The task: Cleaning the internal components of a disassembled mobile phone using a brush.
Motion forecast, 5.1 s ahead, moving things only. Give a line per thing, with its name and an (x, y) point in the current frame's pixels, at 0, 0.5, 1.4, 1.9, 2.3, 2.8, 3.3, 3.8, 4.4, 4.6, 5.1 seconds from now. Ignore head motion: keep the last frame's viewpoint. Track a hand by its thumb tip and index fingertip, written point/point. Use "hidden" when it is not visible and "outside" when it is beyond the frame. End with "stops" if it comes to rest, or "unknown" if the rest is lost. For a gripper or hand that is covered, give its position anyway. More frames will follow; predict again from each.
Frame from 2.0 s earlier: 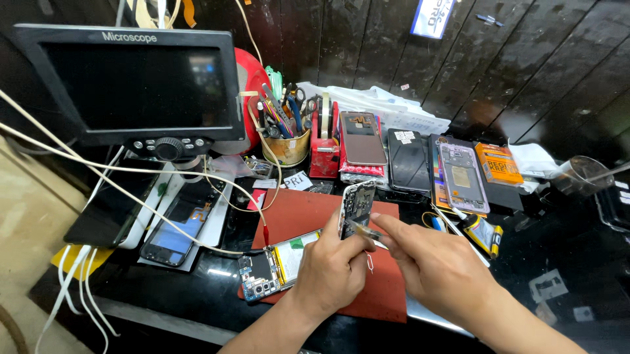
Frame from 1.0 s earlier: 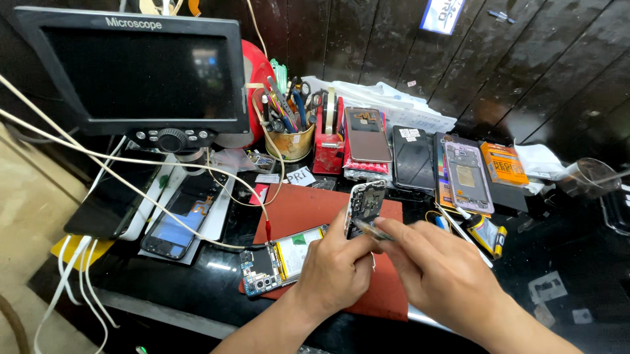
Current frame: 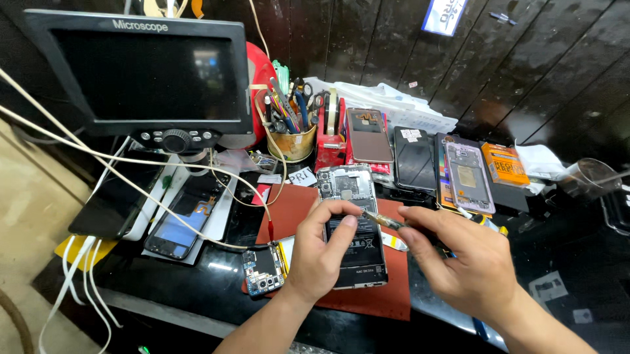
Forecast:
opened phone with black battery: (353, 227) (355, 228) (352, 226) (352, 226) (351, 225) (351, 225) (360, 216) (363, 215) stops
left hand: (352, 218)/(360, 214) (356, 220)/(360, 218) (348, 215)/(358, 218) (349, 215)/(357, 214) (349, 216)/(355, 214) (350, 217)/(359, 215) (361, 239)/(382, 236) (361, 243)/(382, 240) (362, 247)/(382, 242) stops
right hand: (406, 232)/(404, 214) (402, 233)/(398, 214) (401, 235)/(394, 216) (400, 234)/(399, 217) (395, 237)/(395, 225) (401, 237)/(403, 221) (399, 235)/(398, 214) (400, 235)/(394, 214) (397, 241)/(392, 207) (402, 241)/(393, 207) (402, 241)/(392, 212)

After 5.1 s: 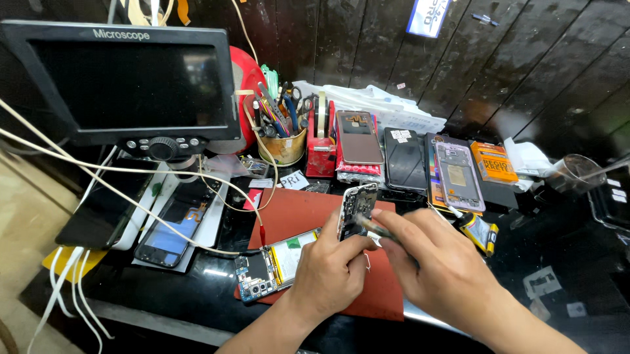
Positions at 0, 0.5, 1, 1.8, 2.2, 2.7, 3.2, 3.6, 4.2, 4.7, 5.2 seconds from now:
opened phone with black battery: (354, 219) (352, 218) (348, 237) (342, 233) (342, 232) (339, 229) (293, 190) (293, 190) (302, 190) stops
thin black-handled cleaning tool: (387, 233) (384, 230) (386, 229) (385, 232) (383, 235) (387, 233) (375, 237) (383, 232) (378, 233) (378, 233) (369, 231)
left hand: (355, 250)/(372, 247) (353, 248)/(374, 242) (344, 224)/(352, 223) (338, 220)/(345, 220) (339, 220)/(344, 218) (334, 216)/(342, 212) (301, 216)/(298, 174) (302, 216)/(303, 180) (308, 221)/(321, 194) (310, 223)/(328, 198) (312, 220)/(329, 198)
right hand: (390, 241)/(378, 213) (388, 237)/(381, 212) (384, 238)/(379, 216) (385, 237)/(381, 223) (385, 239)/(381, 228) (388, 240)/(384, 226) (376, 245)/(373, 234) (382, 237)/(377, 226) (384, 245)/(366, 213) (375, 241)/(369, 208) (373, 240)/(364, 218)

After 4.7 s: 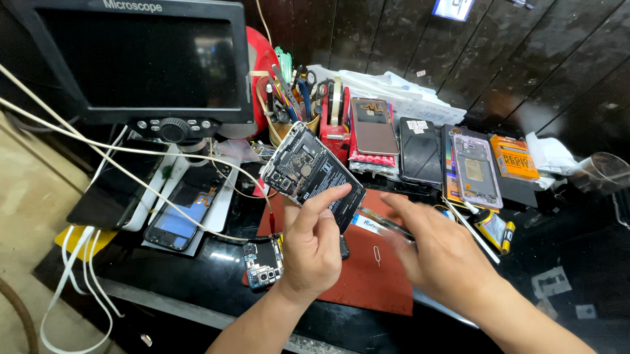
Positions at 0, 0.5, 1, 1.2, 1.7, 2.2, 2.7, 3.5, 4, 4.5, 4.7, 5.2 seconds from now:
opened phone with black battery: (315, 179) (320, 179) (348, 201) (355, 203) (351, 206) (349, 206) (346, 203) (313, 181) stops
thin black-handled cleaning tool: (394, 227) (385, 224) (407, 221) (405, 222) (398, 224) (399, 225) (398, 227) (381, 238) (374, 239) stops
left hand: (324, 213)/(344, 188) (326, 211)/(345, 188) (346, 215)/(354, 194) (358, 220)/(364, 203) (355, 215)/(361, 206) (353, 211)/(359, 207) (354, 210)/(361, 206) (311, 206)/(303, 162) (320, 215)/(313, 167) stops
right hand: (390, 234)/(385, 200) (388, 233)/(379, 211) (410, 230)/(407, 215) (406, 230)/(404, 215) (398, 231)/(395, 219) (400, 232)/(399, 220) (399, 233)/(397, 223) (386, 248)/(383, 242) (377, 249)/(369, 241) (371, 251)/(367, 217) (374, 250)/(363, 223) (370, 251)/(360, 220)

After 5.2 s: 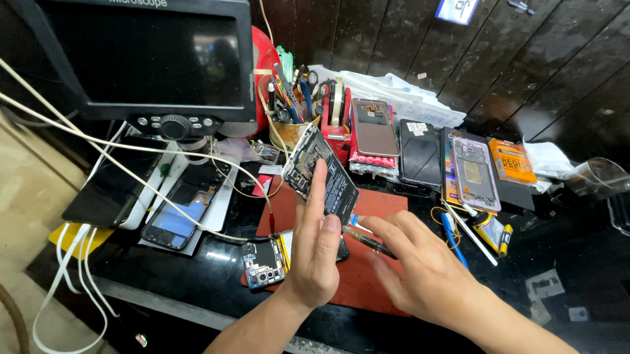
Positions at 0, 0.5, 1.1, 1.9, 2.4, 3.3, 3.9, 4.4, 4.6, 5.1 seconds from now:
opened phone with black battery: (321, 180) (324, 180) (322, 185) (346, 203) (344, 202) stops
thin black-handled cleaning tool: (377, 245) (375, 244) (389, 230) (397, 222) (393, 229) stops
left hand: (327, 217)/(320, 165) (329, 220)/(326, 167) (329, 207)/(324, 168) (355, 212)/(360, 208) (344, 205)/(358, 206) (347, 208)/(354, 201) (348, 211)/(355, 205) (345, 207)/(355, 206) stops
right hand: (372, 252)/(363, 220) (372, 249)/(362, 223) (396, 239)/(383, 222) (413, 220)/(394, 212) (407, 231)/(394, 217) (400, 233)/(396, 219) stops

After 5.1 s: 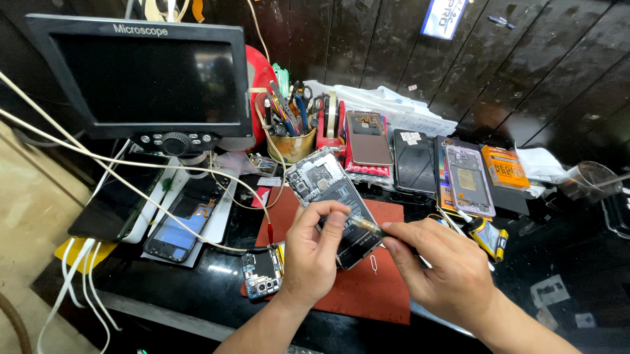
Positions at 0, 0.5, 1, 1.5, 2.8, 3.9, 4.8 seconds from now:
opened phone with black battery: (335, 207) (299, 189) (305, 190) (309, 190) (309, 190) (344, 214) (340, 212)
thin black-handled cleaning tool: (385, 234) (374, 250) (370, 251) (370, 254) (365, 252) (392, 233) (387, 235)
left hand: (336, 214)/(348, 210) (301, 211)/(283, 167) (309, 217)/(290, 171) (312, 219)/(294, 173) (310, 220)/(299, 172) (349, 222)/(355, 218) (340, 217)/(352, 215)
right hand: (387, 242)/(385, 230) (374, 259)/(369, 253) (374, 260)/(365, 255) (370, 259)/(359, 236) (367, 257)/(354, 231) (396, 239)/(389, 226) (391, 242)/(385, 227)

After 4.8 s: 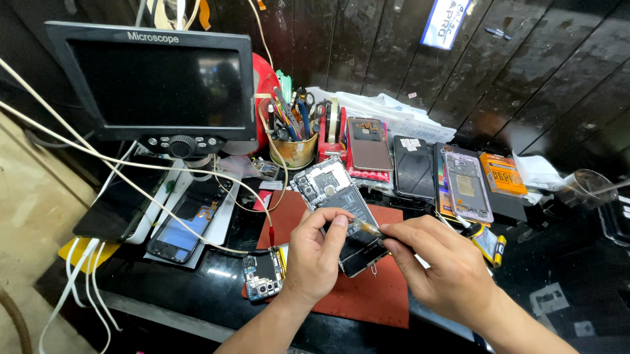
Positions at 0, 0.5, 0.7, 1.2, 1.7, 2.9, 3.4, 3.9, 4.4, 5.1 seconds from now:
opened phone with black battery: (341, 214) (330, 209) (315, 199) (316, 197) (320, 198) (326, 207) (347, 216) (347, 217) (346, 216) (340, 213)
thin black-handled cleaning tool: (387, 237) (392, 236) (397, 233) (395, 233) (395, 237) (400, 233) (393, 236) stops
left hand: (340, 219)/(352, 217) (332, 217)/(340, 196) (315, 217)/(309, 176) (317, 222)/(306, 178) (321, 225)/(311, 180) (326, 218)/(328, 189) (350, 225)/(357, 218) (348, 225)/(357, 224) stops
right hand: (390, 243)/(385, 229) (394, 240)/(390, 224) (402, 236)/(393, 218) (394, 235)/(387, 216) (391, 244)/(382, 212) (401, 245)/(395, 228) (400, 245)/(389, 233) (400, 249)/(381, 242) (396, 247)/(387, 231) (397, 247)/(391, 232)

